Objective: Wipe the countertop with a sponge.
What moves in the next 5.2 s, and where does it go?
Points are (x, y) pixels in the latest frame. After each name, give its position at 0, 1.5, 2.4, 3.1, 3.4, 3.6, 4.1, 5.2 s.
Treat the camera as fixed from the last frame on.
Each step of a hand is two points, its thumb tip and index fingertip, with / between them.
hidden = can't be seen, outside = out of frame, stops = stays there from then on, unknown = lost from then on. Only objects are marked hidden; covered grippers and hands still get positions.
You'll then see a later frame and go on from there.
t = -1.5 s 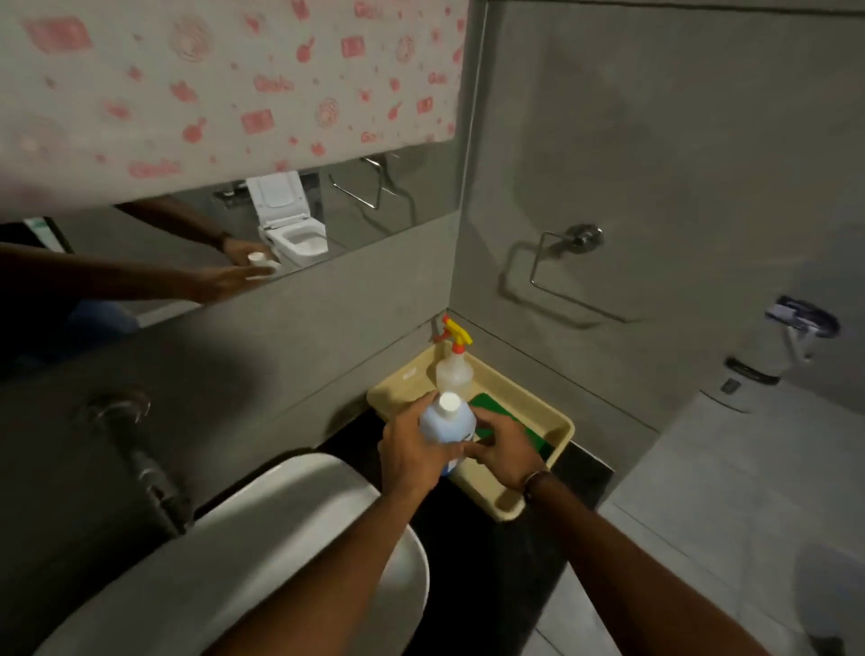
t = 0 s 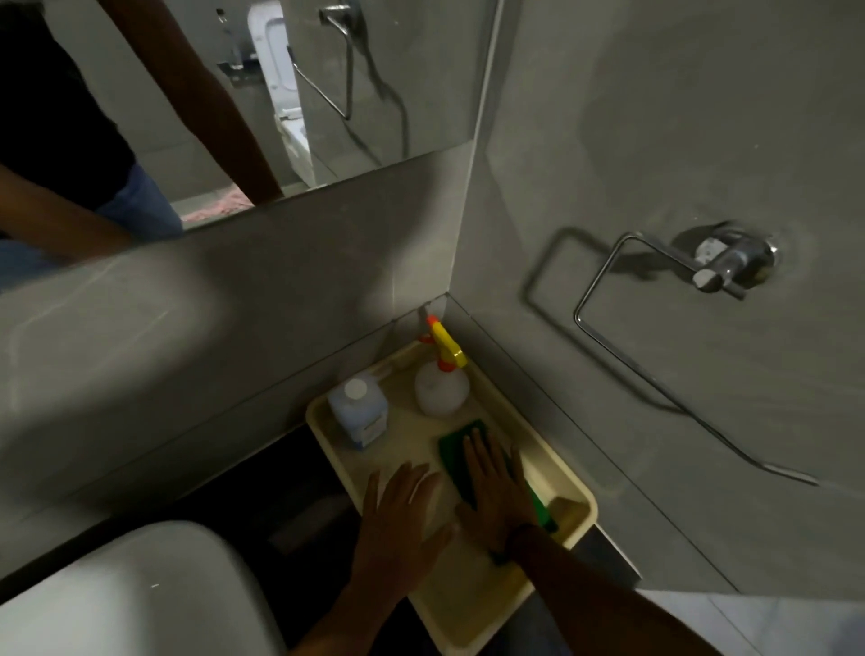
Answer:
green sponge cloth: (487, 473) outside outside outside outside outside outside outside
left hand: (459, 525)/(439, 484) outside outside outside outside outside outside outside
right hand: (452, 497)/(467, 436) outside outside outside outside outside outside outside

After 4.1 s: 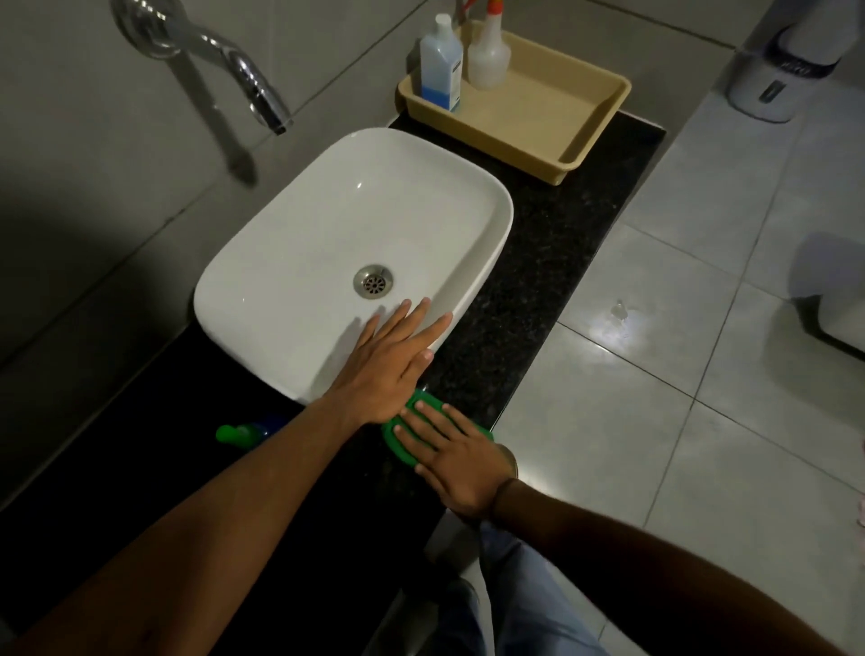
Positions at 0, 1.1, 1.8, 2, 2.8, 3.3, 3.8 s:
green sponge cloth: (430, 433) (445, 410) (513, 316) (498, 331) (540, 218) (527, 202) (566, 70)
left hand: (424, 346)/(445, 310) (423, 346)/(447, 309) (472, 293)/(487, 253) (490, 271)/(503, 231) (496, 265)/(502, 232) (503, 283)/(503, 240) (553, 73)/(521, 62)
right hand: (421, 464)/(401, 424) (446, 440)/(425, 403) (483, 323)/(476, 292) (489, 360)/(474, 326) (531, 237)/(523, 209) (529, 216)/(518, 189) (567, 70)/(559, 33)

